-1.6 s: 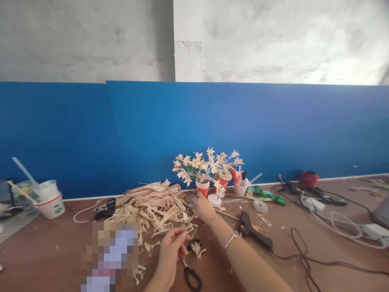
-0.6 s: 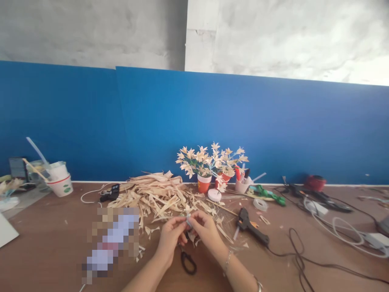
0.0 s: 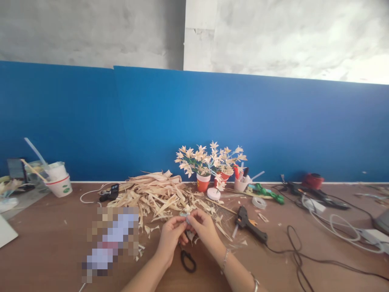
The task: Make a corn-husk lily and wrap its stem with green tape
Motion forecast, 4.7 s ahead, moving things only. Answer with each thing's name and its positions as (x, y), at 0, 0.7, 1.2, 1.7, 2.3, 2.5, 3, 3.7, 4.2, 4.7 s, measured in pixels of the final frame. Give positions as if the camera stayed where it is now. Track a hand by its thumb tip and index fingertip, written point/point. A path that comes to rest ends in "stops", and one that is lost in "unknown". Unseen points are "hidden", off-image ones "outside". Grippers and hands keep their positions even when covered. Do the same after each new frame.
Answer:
right hand: (187, 216)/(190, 222) (188, 214)/(192, 222) (188, 215)/(192, 218) (190, 217)/(188, 221) (193, 217)/(192, 223) (193, 216)/(193, 223) (187, 219)/(189, 225) (184, 225)/(189, 231) stops

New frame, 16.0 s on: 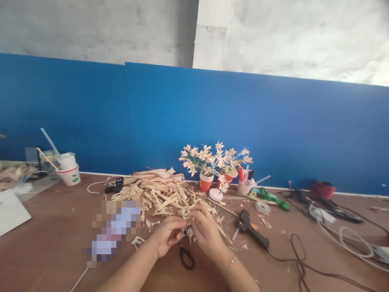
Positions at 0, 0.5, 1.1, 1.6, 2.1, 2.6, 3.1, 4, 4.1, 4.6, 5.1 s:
light blue-green tape strip: (188, 225) (185, 228) (185, 215) (184, 220) (189, 228) (192, 233) (188, 229) stops
thin corn-husk flower stem: (187, 222) (185, 227) (194, 216) (192, 219) hidden hidden hidden hidden hidden hidden hidden
left hand: (187, 223)/(185, 223) (185, 226)/(184, 231) (177, 206)/(176, 208) (187, 220)/(182, 202) (189, 220)/(190, 223) (193, 227)/(190, 231) (188, 223)/(187, 228) (189, 225)/(187, 228) (189, 225)/(186, 228) (190, 222)/(187, 226) (189, 220)/(187, 226)
right hand: (193, 222)/(187, 219) (191, 225)/(188, 228) (195, 221)/(196, 223) (196, 221)/(195, 223) (192, 223)/(191, 226) (194, 237)/(192, 240) (189, 231)/(190, 232) (189, 231)/(191, 236) (188, 231)/(190, 234) (191, 226)/(192, 230) (192, 227)/(192, 230)

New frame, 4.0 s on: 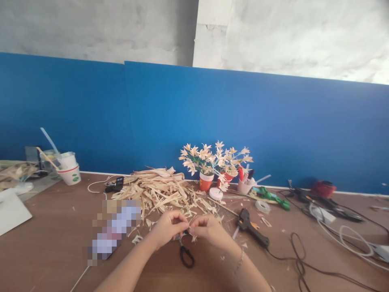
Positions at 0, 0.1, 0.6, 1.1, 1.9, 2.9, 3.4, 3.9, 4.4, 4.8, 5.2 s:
light blue-green tape strip: (188, 230) (188, 228) (189, 230) (189, 229) (188, 230) (188, 232) (187, 227) (186, 226) (186, 219) (186, 216) (187, 223)
left hand: (189, 225)/(187, 227) (189, 225)/(187, 227) (190, 222)/(187, 226) (189, 219)/(187, 225) (188, 225)/(185, 228) (187, 228)/(186, 231) (186, 222)/(184, 226) (187, 222)/(185, 226) (185, 220)/(184, 222) (188, 216)/(186, 221) (188, 222)/(184, 226)
right hand: (189, 231)/(191, 236) (188, 230)/(190, 233) (191, 225)/(193, 230) (192, 226)/(193, 229) (190, 232)/(190, 236) (190, 234)/(189, 239) (190, 228)/(189, 231) (189, 228)/(190, 229) (187, 222)/(191, 226) (188, 221)/(188, 225) (191, 220)/(185, 216)

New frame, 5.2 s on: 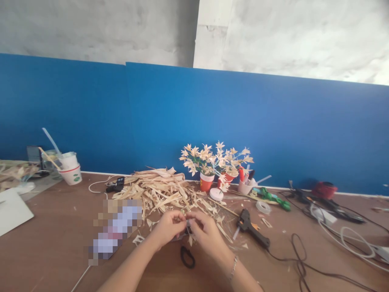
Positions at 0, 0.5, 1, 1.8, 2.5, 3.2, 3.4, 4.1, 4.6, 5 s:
light blue-green tape strip: (188, 223) (192, 226) (190, 222) (192, 221) (196, 224) (192, 222) (190, 222) (190, 222) (193, 226) (194, 225)
thin corn-husk flower stem: (187, 221) (189, 226) (188, 222) (190, 223) (186, 220) (186, 220) (186, 220) (186, 221) (189, 230) (188, 229)
black hot glue gun: (250, 226) (250, 226) (250, 226) (250, 226) (247, 223) (205, 225) (206, 228) (206, 229) (206, 231) (209, 229)
right hand: (192, 220)/(185, 216) (189, 219)/(192, 224) (190, 217)/(190, 220) (193, 220)/(193, 224) (255, 232)/(251, 224) (204, 229)/(203, 230) (203, 233)/(201, 233) (202, 233)/(199, 233) (205, 235)/(202, 233) (207, 232)/(204, 230)

